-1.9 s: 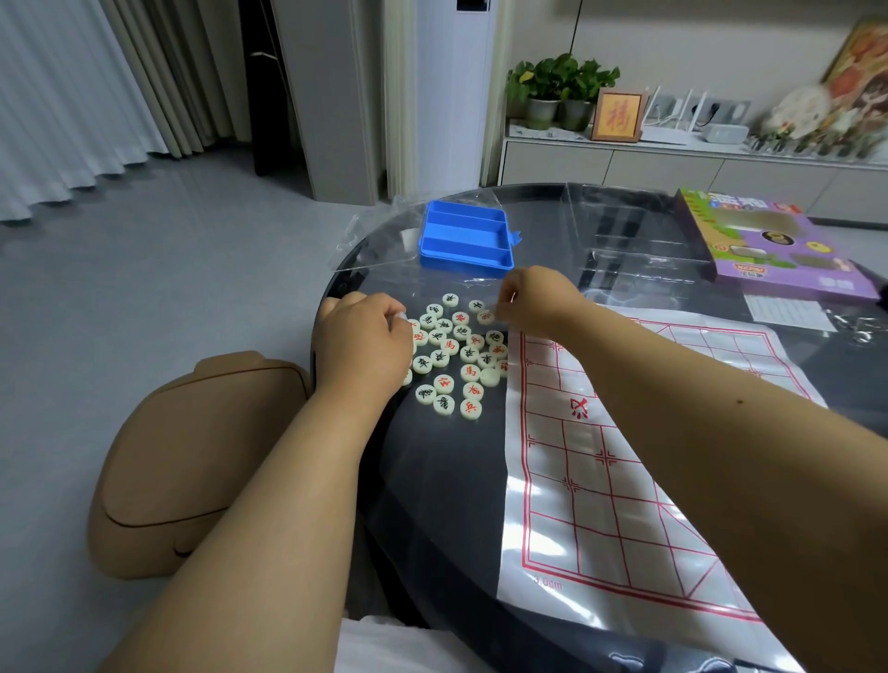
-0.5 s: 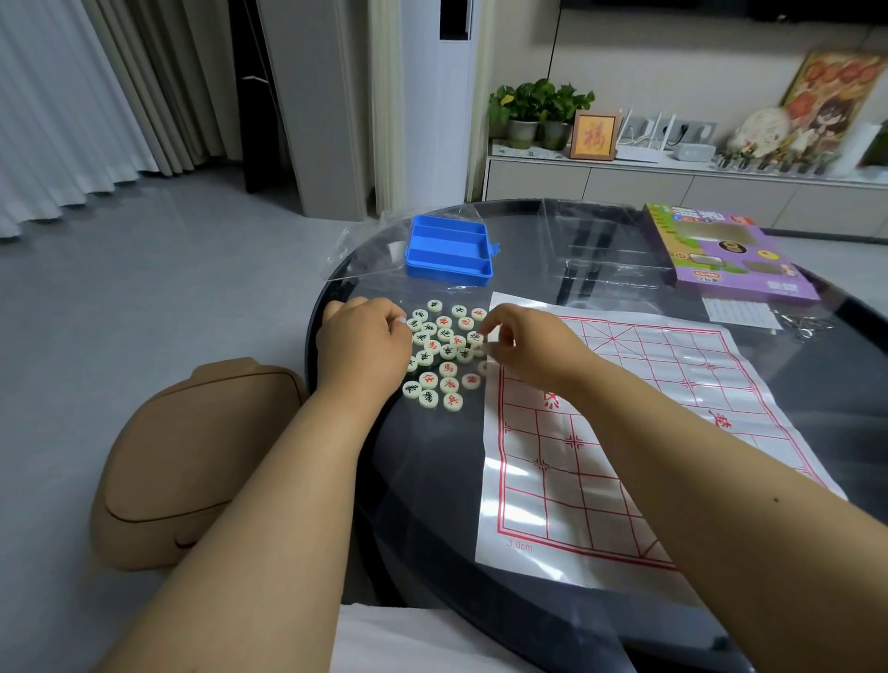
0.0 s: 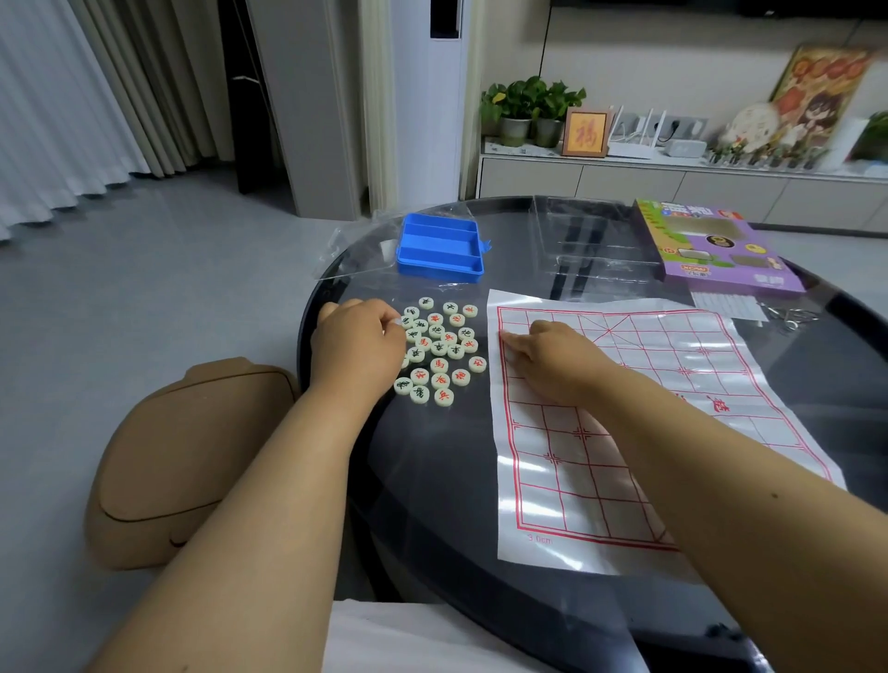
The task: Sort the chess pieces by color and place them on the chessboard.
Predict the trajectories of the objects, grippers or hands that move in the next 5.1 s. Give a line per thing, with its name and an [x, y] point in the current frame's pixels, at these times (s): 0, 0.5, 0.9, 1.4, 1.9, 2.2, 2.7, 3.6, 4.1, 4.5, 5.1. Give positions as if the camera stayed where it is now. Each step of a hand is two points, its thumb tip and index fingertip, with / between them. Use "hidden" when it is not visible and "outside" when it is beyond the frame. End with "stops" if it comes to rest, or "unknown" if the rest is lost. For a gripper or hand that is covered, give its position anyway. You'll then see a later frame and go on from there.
left hand: [387, 315]/[398, 320] [393, 375]/[409, 355] [421, 431]/[418, 379] [428, 430]/[422, 374] [422, 412]/[416, 365] [415, 398]/[410, 355] [400, 389]/[384, 348] [386, 388]/[421, 354] [394, 384]/[433, 359] [380, 373]/[398, 355] [397, 374]/[425, 356]
right hand: [510, 343]/[498, 326] [466, 377]/[436, 348] [437, 397]/[411, 363] [462, 374]/[447, 334] [479, 359]/[476, 343] [478, 356]/[475, 344] [477, 349]/[462, 345] [486, 358]/[462, 313] [478, 387]/[449, 354] [477, 362]/[454, 324] [473, 362]/[436, 340]

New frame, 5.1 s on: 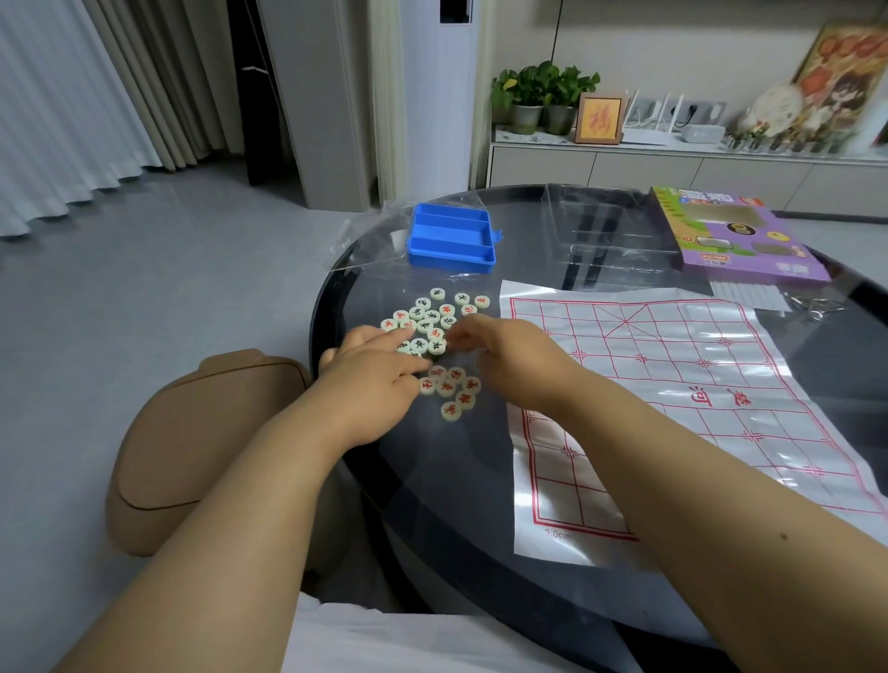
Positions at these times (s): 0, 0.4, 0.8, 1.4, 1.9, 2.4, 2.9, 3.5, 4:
left hand: [409, 366]/[437, 347] [422, 358]/[410, 335] [429, 358]/[426, 335] [441, 351]/[443, 340] [431, 345]/[430, 338] [414, 336]/[402, 327] [373, 329]/[367, 365] [391, 307]/[396, 301] [384, 284]/[397, 308]
right hand: [486, 354]/[448, 332] [468, 359]/[436, 335] [491, 348]/[465, 329] [481, 351]/[453, 328] [460, 339]/[425, 323] [461, 326]/[445, 314] [499, 341]/[467, 334] [492, 339]/[462, 322] [476, 339]/[438, 330]

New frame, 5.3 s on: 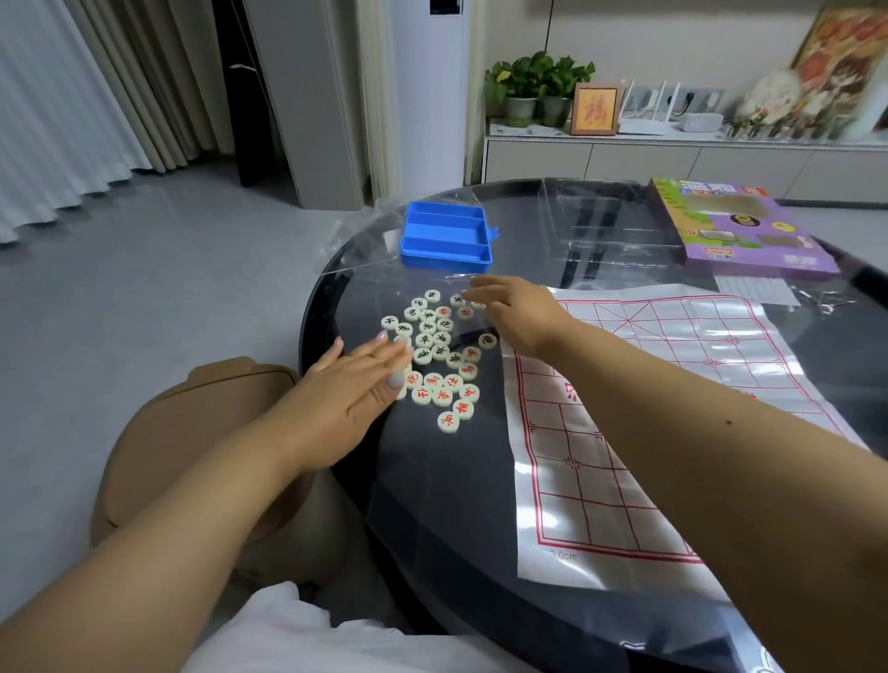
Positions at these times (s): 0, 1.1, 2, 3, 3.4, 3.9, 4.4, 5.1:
pair of red-marked chess pieces: hidden hidden hidden hidden [409, 393] [409, 393] [409, 393] [404, 414]
left hand: [399, 373]/[415, 340] [421, 319]/[442, 314] [456, 319]/[462, 315] [433, 306]/[437, 301] [337, 279]/[374, 314] [383, 300]/[403, 324] [375, 362]/[390, 341] [423, 427]/[411, 383]
right hand: [485, 300]/[458, 294] [495, 305]/[464, 286] [494, 310]/[468, 301] [485, 315]/[458, 323] [500, 308]/[483, 320] [464, 306]/[439, 300] [466, 370]/[445, 361] [456, 429]/[445, 409]

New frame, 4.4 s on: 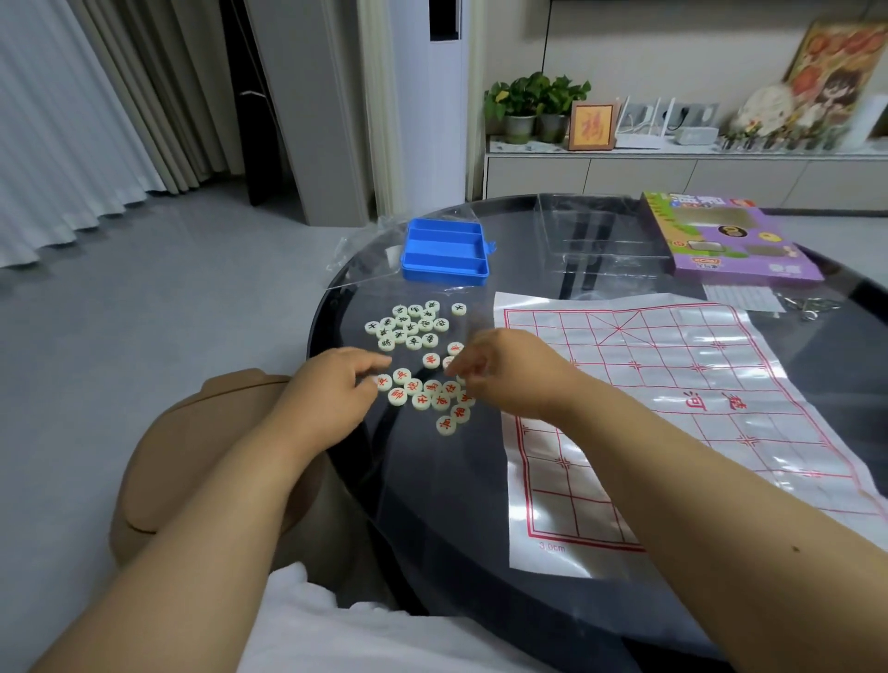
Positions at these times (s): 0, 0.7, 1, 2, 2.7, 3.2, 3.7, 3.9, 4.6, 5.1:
pair of red-marked chess pieces: [409, 398] [404, 419] [409, 418] [582, 435] [570, 462] stops
pair of red-marked chess pieces: [454, 419] [454, 419] [449, 429] [623, 426] [649, 464] stops
left hand: [377, 370]/[391, 351] [422, 430]/[410, 390] [426, 422]/[420, 407] [609, 433]/[592, 411] [540, 416]/[520, 393] [444, 412]/[450, 383] [435, 432]/[420, 387] [442, 427]/[431, 394] [441, 436]/[435, 420] [446, 413]/[441, 398]
right hand: [462, 376]/[442, 368] [452, 432]/[442, 413] [438, 440]/[433, 412] [613, 429]/[605, 409] [606, 431]/[618, 392] [482, 401]/[452, 368] [463, 424]/[460, 385] [461, 427]/[458, 387] [448, 431]/[443, 405] [466, 404]/[457, 390]

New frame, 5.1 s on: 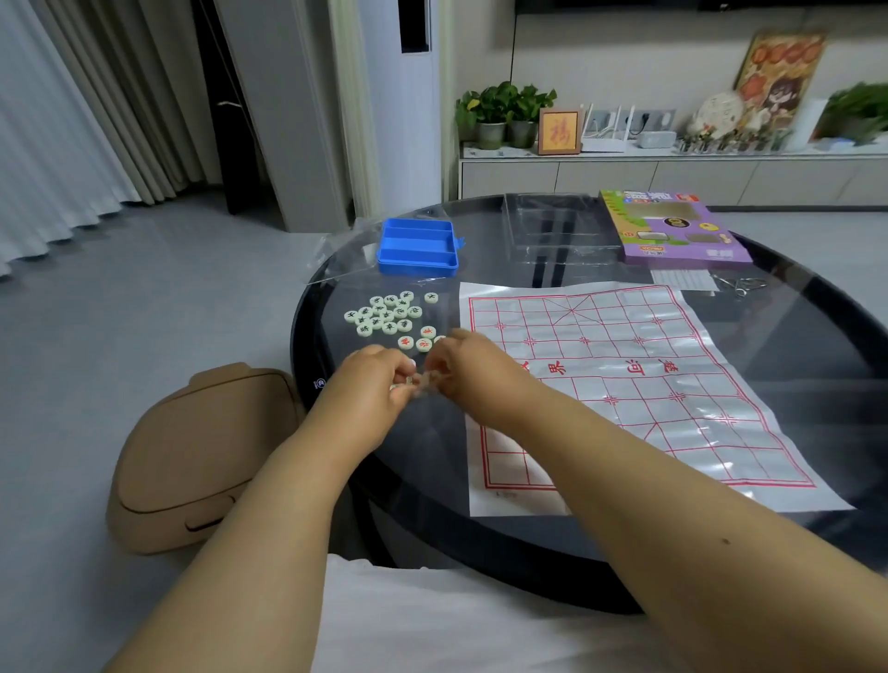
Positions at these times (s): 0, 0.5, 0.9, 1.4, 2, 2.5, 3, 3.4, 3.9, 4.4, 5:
pair of red-marked chess pieces: [407, 380] [560, 436] [566, 451] stops
small bunch of red-marked chess pieces: [431, 379] [610, 386] [617, 407] stops
pair of red-marked chess pieces: hidden [391, 361] [391, 361] [388, 369] [386, 378] [384, 379] [393, 377] [455, 367] [528, 388] [522, 396] [522, 396]
pair of red-marked chess pieces: hidden [410, 373] [410, 373] [410, 373] [412, 379] [407, 388] [426, 375] [555, 364] [573, 386] hidden hidden
left hand: [418, 384]/[414, 371] [571, 433]/[568, 411] [590, 421]/[579, 392] [392, 362]/[396, 321] [388, 373]/[386, 374] [387, 372]/[388, 371] [395, 370]/[393, 371] [456, 359]/[454, 356] [538, 389]/[536, 367] [426, 347]/[423, 329] [409, 361]/[414, 356]
right hand: [436, 374]/[429, 364] [605, 394]/[593, 378] [599, 367]/[597, 353] [445, 376]/[430, 352] [408, 386]/[403, 362] [399, 396]/[398, 378] [421, 375]/[425, 359] [547, 366]/[545, 352] [572, 389]/[560, 374] [491, 347]/[474, 328] [446, 356]/[427, 347]

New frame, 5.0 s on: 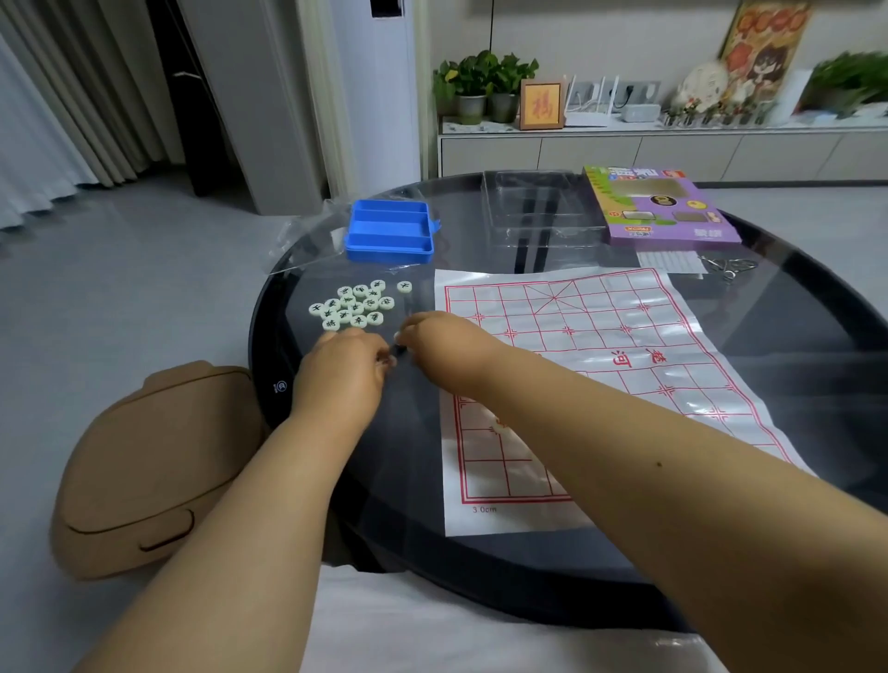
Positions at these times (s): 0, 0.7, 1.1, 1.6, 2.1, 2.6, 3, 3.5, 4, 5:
pair of red-marked chess pieces: [383, 355] [377, 360] [379, 362] [432, 345] [611, 417] [626, 439] [637, 455] hidden hidden hidden
pair of red-marked chess pieces: [401, 340] [398, 349] [412, 345] [589, 357] [655, 395] [672, 404] hidden hidden hidden hidden
pair of black-marked chess pieces: hidden hidden hidden hidden hidden hidden hidden [334, 321] [348, 336] [363, 345]
pair of black-marked chess pieces: hidden hidden hidden hidden hidden hidden hidden [374, 312] [386, 336] [417, 314]
left hand: [379, 359]/[386, 352] [374, 360]/[378, 350] [378, 356]/[380, 355] [439, 339]/[435, 328] [620, 411]/[621, 383] [668, 441]/[647, 397] [456, 327]/[435, 317] [374, 332]/[356, 300] [383, 360]/[364, 323] [370, 345]/[358, 342]
right hand: [420, 352]/[400, 341] [400, 343]/[400, 328] [411, 338]/[416, 330] [579, 356]/[573, 347] [659, 398]/[635, 382] [684, 380]/[646, 363] [527, 327]/[515, 320] [400, 323]/[378, 294] [390, 343]/[382, 322] [413, 313]/[417, 306]

